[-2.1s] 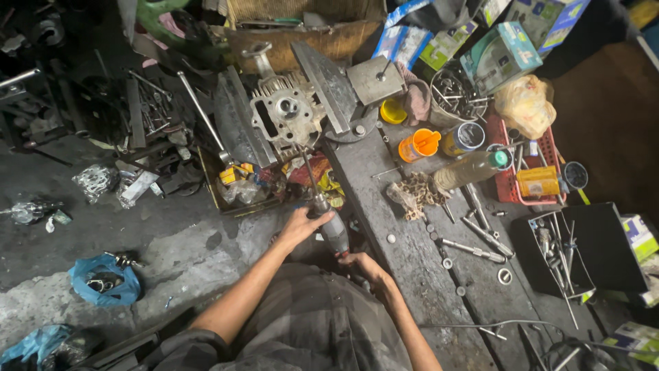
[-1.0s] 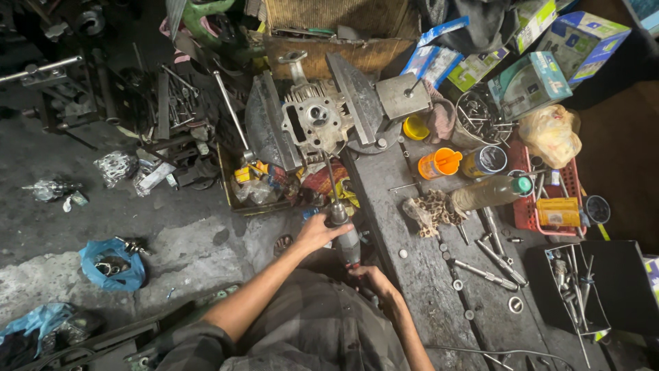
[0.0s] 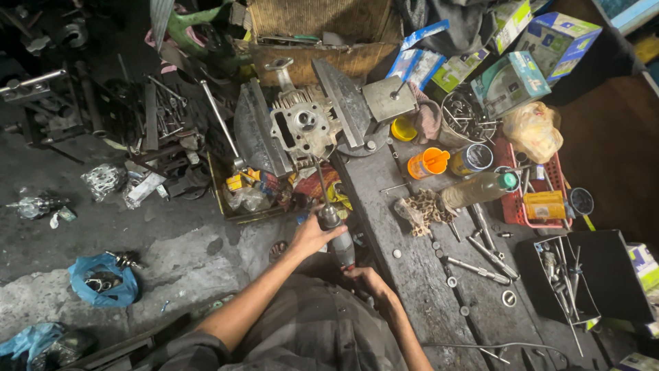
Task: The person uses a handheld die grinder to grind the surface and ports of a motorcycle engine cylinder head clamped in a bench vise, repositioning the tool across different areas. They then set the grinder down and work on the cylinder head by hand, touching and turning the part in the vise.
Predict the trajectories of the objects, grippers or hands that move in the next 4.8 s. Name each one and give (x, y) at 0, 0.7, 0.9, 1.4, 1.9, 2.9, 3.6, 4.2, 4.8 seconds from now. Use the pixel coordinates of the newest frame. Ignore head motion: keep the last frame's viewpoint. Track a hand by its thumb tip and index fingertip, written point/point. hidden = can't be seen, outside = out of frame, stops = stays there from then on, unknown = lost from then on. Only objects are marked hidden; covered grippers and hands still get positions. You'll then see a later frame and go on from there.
left hand: (343, 230)/(326, 208) (342, 228)/(327, 213) (341, 230)/(329, 220) (340, 228)/(327, 220) (319, 179)/(328, 169) (335, 161)/(330, 169) (333, 156)/(329, 165) (334, 156)/(330, 165) (334, 166)/(331, 173)

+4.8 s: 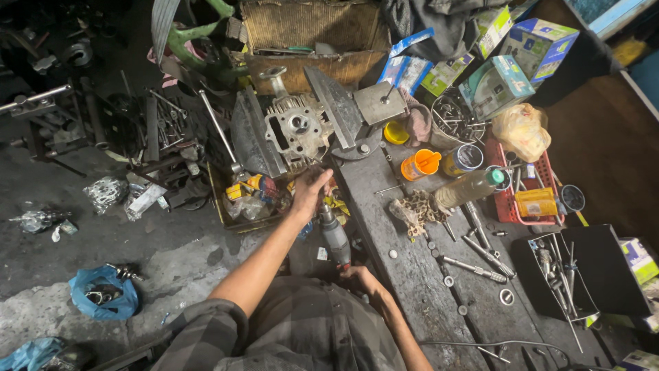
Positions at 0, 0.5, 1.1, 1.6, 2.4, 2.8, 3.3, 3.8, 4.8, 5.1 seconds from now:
left hand: (330, 171)/(327, 178) (311, 170)/(326, 175) (313, 169)/(326, 173) (309, 169)/(323, 173) (306, 171)/(322, 174) (304, 174)/(318, 178) (307, 175)/(320, 180) (310, 176)/(323, 182) (311, 170)/(324, 175) (327, 172)/(323, 173)

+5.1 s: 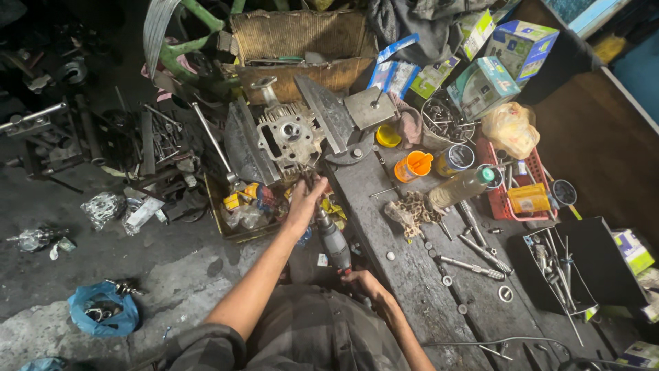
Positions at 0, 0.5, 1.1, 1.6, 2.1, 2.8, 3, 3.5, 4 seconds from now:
left hand: (322, 180)/(319, 181) (327, 170)/(315, 186) (324, 170)/(315, 182) (323, 170)/(324, 175) (324, 170)/(327, 171) (318, 191)/(324, 195) (320, 210)/(320, 201) (331, 231)/(329, 217) (332, 234)/(331, 220)

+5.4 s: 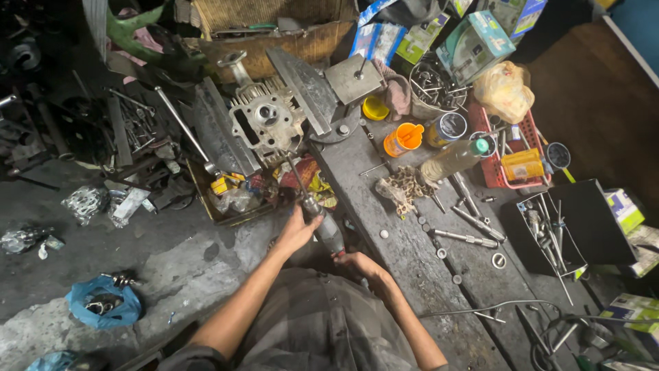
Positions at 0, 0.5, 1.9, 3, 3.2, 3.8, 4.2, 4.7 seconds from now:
grey electric drill-style grinder: (327, 231) (326, 230) (490, 298) (473, 283) (473, 283) hidden hidden hidden
thin dark flexible shaft: (297, 176) (296, 176) (282, 183) (303, 200) (300, 194) (299, 193) (304, 199) hidden
left hand: (322, 216)/(308, 196) (320, 215)/(316, 201) (302, 198)/(299, 179) (312, 212)/(304, 206) (303, 203)/(307, 198) (293, 195)/(301, 190) (298, 195)/(313, 197) (309, 203)/(314, 200)
right hand: (339, 260)/(332, 258) (338, 257)/(332, 258) (468, 319)/(478, 329) (340, 241)/(337, 232) (337, 233)/(333, 224) (315, 187)/(307, 191) (310, 187)/(293, 195) (307, 183)/(294, 186)

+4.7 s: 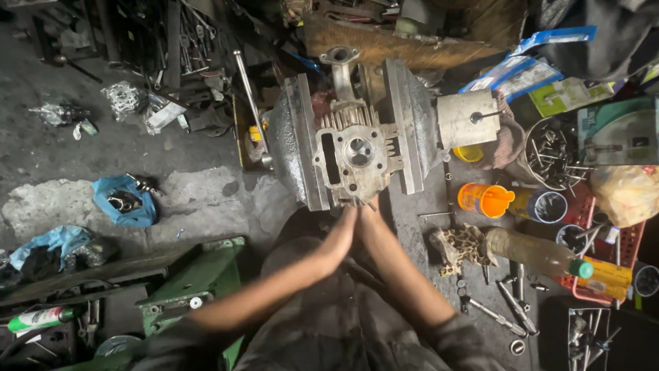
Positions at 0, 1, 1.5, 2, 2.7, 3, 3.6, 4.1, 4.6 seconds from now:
right hand: (357, 182)/(341, 178) (361, 205)/(345, 200) (365, 201)/(343, 198) (365, 200)/(351, 197) (360, 202)/(346, 199) (361, 202)/(344, 200) (359, 180)/(344, 177) (360, 168)/(346, 165) (365, 177)/(353, 168)

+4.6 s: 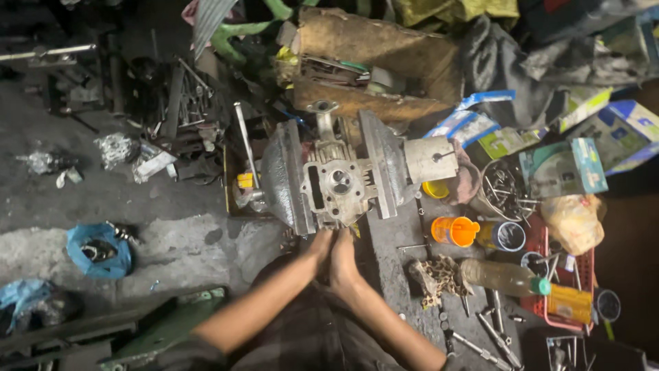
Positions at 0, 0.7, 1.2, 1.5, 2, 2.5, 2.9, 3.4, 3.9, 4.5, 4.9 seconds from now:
thin dark flexible shaft: hidden hidden hidden hidden hidden hidden (340, 234) (340, 234) (340, 234) (350, 248) (341, 268)
left hand: (329, 225)/(341, 233) (333, 236)/(338, 237) (336, 233)/(349, 240) (336, 237)/(339, 235) (334, 227)/(346, 236) (333, 211)/(347, 216) (315, 227)/(313, 214) (311, 254)/(321, 250) (305, 240)/(316, 238) (362, 254)/(364, 258) (362, 282)/(361, 290)
right hand: (347, 220)/(336, 212) (346, 211)/(336, 209) (352, 224)/(340, 219) (349, 214)/(340, 211) (351, 223)/(339, 218) (344, 215)/(329, 213) (358, 210)/(358, 199) (347, 179)/(337, 159) (372, 185)/(361, 175) (357, 224)/(362, 196) (364, 240)/(376, 206)

